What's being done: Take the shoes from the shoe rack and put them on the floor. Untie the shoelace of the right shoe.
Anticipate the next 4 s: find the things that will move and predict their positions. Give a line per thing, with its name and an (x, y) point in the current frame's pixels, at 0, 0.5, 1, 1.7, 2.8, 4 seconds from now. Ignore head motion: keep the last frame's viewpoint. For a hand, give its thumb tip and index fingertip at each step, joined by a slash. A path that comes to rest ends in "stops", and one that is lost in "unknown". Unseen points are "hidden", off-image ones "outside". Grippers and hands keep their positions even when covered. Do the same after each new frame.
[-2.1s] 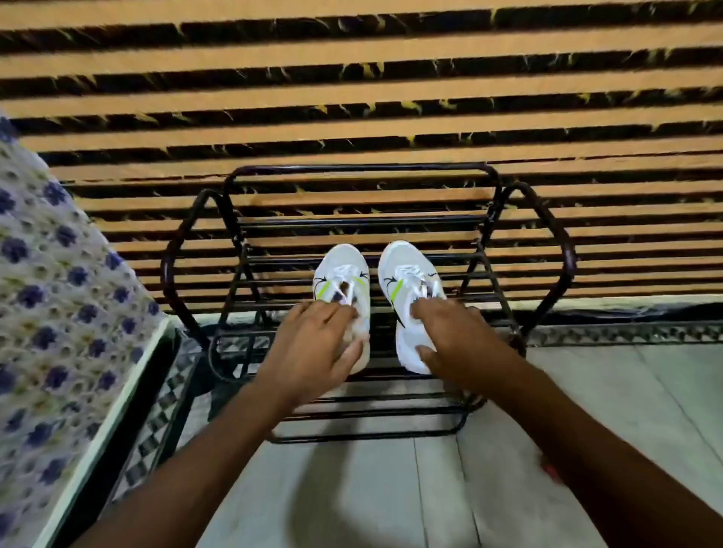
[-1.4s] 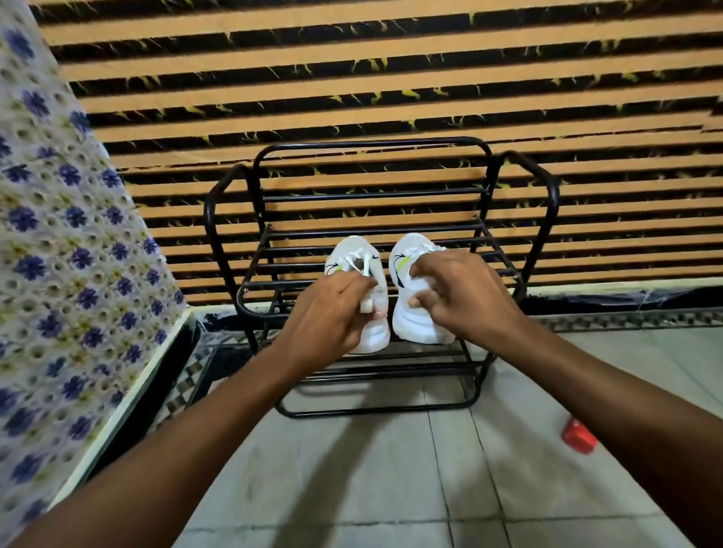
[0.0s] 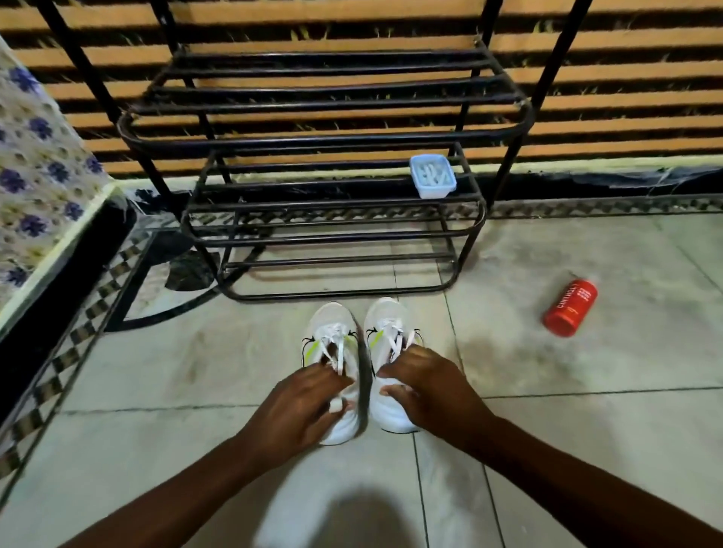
white shoelace: (391, 336) (391, 336) (404, 361) (402, 350) (398, 340) (401, 356)
left hand: (346, 401)/(350, 385) (346, 416)/(346, 400) (396, 358)/(391, 349) (387, 338)/(395, 331) (373, 305)/(379, 313) (388, 351)/(399, 353)
right hand: (386, 390)/(383, 378) (388, 421)/(397, 401) (415, 375)/(415, 361) (416, 372)/(413, 362) (415, 369)/(420, 362) (409, 369)/(414, 362)

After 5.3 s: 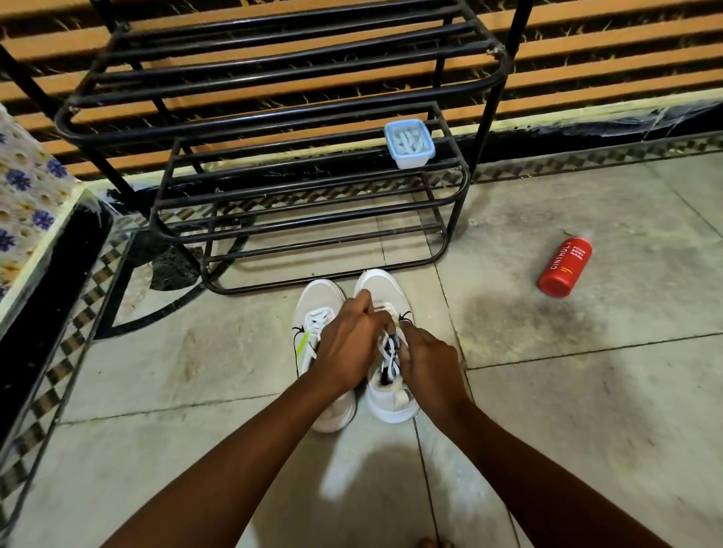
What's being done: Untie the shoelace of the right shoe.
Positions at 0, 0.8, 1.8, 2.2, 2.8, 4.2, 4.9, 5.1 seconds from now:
white sneaker, right foot: (387, 346) (385, 346) (385, 346) (386, 345) (385, 347) (388, 346) (401, 342) (401, 342)
white shoelace: (389, 345) (380, 344) (387, 327) (383, 323) (385, 326) (392, 324) (408, 318) (408, 319)
left hand: (371, 332)/(389, 326) (385, 371)/(367, 336) (392, 371)/(370, 331) (391, 369)/(367, 322) (391, 373)/(362, 331) (398, 371)/(365, 336) (422, 348)/(385, 328) (416, 345)/(384, 325)
right hand: (402, 352)/(402, 330) (404, 349)/(390, 322) (397, 334)/(401, 323) (393, 324)/(399, 323) (389, 329)/(402, 318) (410, 325)/(418, 333) (425, 305)/(431, 317) (429, 301)/(433, 314)

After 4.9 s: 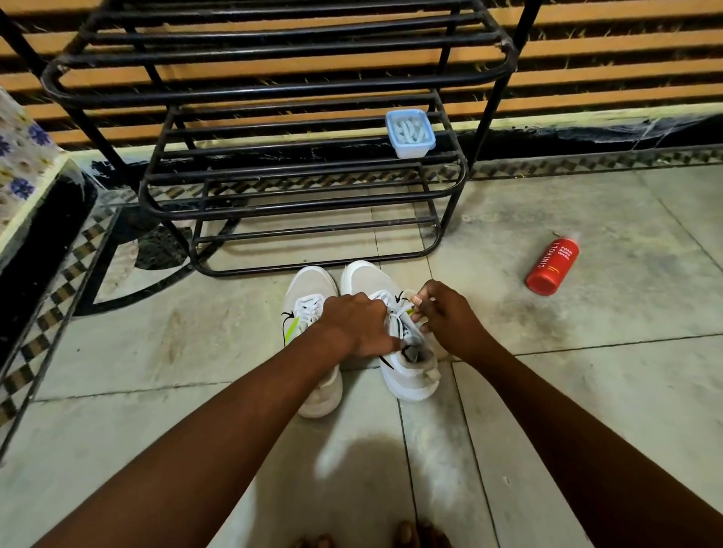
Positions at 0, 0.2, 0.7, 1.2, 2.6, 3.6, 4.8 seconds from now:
left hand: (412, 338)/(376, 318) (406, 334)/(374, 315) (405, 341)/(373, 322) (394, 342)/(368, 320) (396, 329)/(367, 325) (396, 327)/(384, 318) (381, 315)/(388, 319)
right hand: (417, 296)/(422, 308) (420, 292)/(424, 305) (441, 270)/(432, 281) (421, 313)/(412, 314) (403, 319)/(417, 326) (421, 333)/(423, 311) (403, 349)/(402, 323)

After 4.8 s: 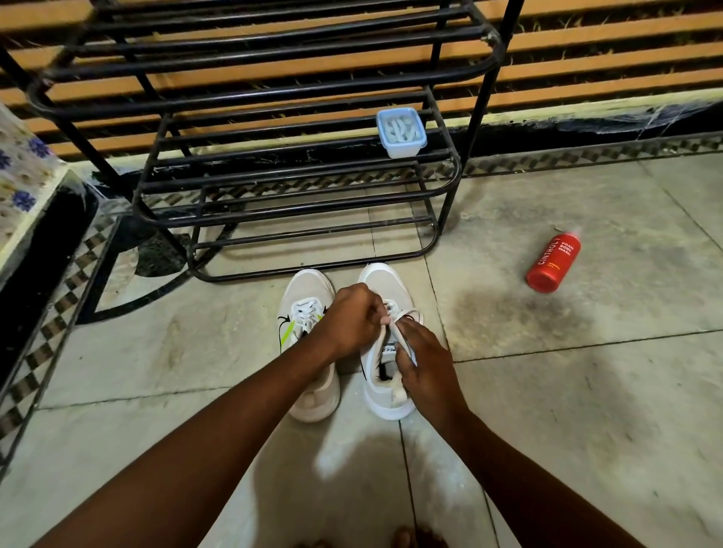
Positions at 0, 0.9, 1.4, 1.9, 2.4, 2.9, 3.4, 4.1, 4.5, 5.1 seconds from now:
white shoelace: (393, 316) (383, 314) (388, 314) (380, 311) (380, 312) (381, 313) (381, 314) (377, 319) (374, 319) (385, 313)
left hand: (376, 317)/(383, 321) (376, 305)/(375, 307) (372, 320)/(381, 313) (366, 298)/(368, 294) (374, 310)/(370, 314) (367, 325)/(364, 324) (364, 323)/(360, 322) (382, 349)/(374, 312) (386, 359)/(369, 315) (390, 363)/(370, 317)
right hand: (400, 351)/(398, 324) (397, 344)/(393, 326) (401, 348)/(394, 330) (400, 350)/(393, 331) (402, 351)/(395, 331) (403, 349)/(395, 328) (399, 350)/(396, 324) (392, 347)/(386, 317) (391, 327)/(390, 314) (407, 307)/(400, 309)

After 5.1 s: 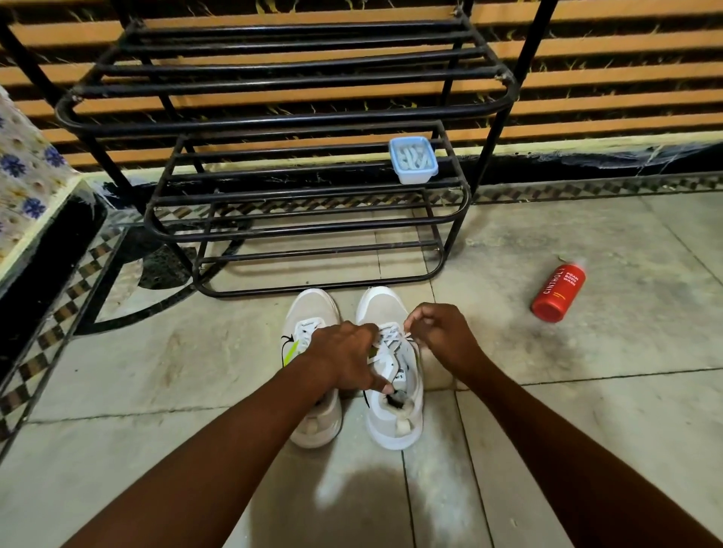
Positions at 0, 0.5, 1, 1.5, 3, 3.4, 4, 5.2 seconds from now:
white shoelace: (392, 337) (397, 340) (404, 344) (406, 342) (398, 339) (397, 338) (405, 338) (404, 341)
left hand: (395, 390)/(376, 340) (394, 389)/(375, 336) (395, 393)/(376, 339) (395, 392)/(376, 338) (394, 392)/(375, 334) (395, 389)/(375, 332) (394, 391)/(374, 334) (401, 363)/(379, 334)
right hand: (414, 332)/(407, 334) (410, 342)/(415, 351) (418, 357)/(422, 365) (458, 313)/(464, 334) (416, 340)/(417, 340) (421, 339)/(410, 337) (433, 326)/(440, 333) (426, 331)/(453, 341)

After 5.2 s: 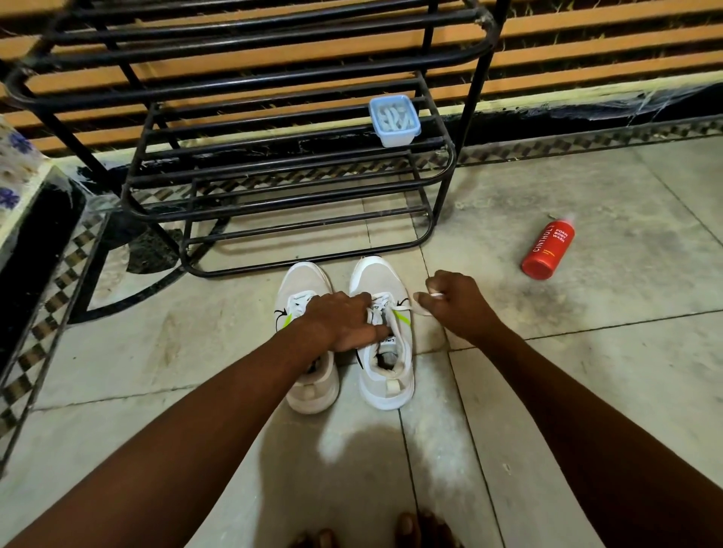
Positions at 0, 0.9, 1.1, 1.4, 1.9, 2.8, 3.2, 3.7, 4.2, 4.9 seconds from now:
white shoelace: (394, 306) (388, 307) (389, 307) (392, 306) (381, 304) (372, 297) (376, 301) (356, 285) (369, 306) (380, 308)
left hand: (393, 327)/(370, 302) (385, 319)/(384, 304) (381, 313)/(384, 301) (380, 305)/(380, 296) (355, 291)/(365, 287) (355, 273)/(361, 280) (367, 305)/(364, 297) (306, 220)/(316, 228) (358, 306)/(358, 297) (372, 303)/(383, 301)
right hand: (416, 295)/(442, 303) (399, 342)/(406, 322) (405, 337)/(410, 330) (403, 341)/(412, 330) (399, 341)/(398, 321) (393, 337)/(402, 326) (395, 332)/(404, 329) (396, 337)/(404, 331) (397, 338)/(403, 331) (395, 339)/(403, 308)

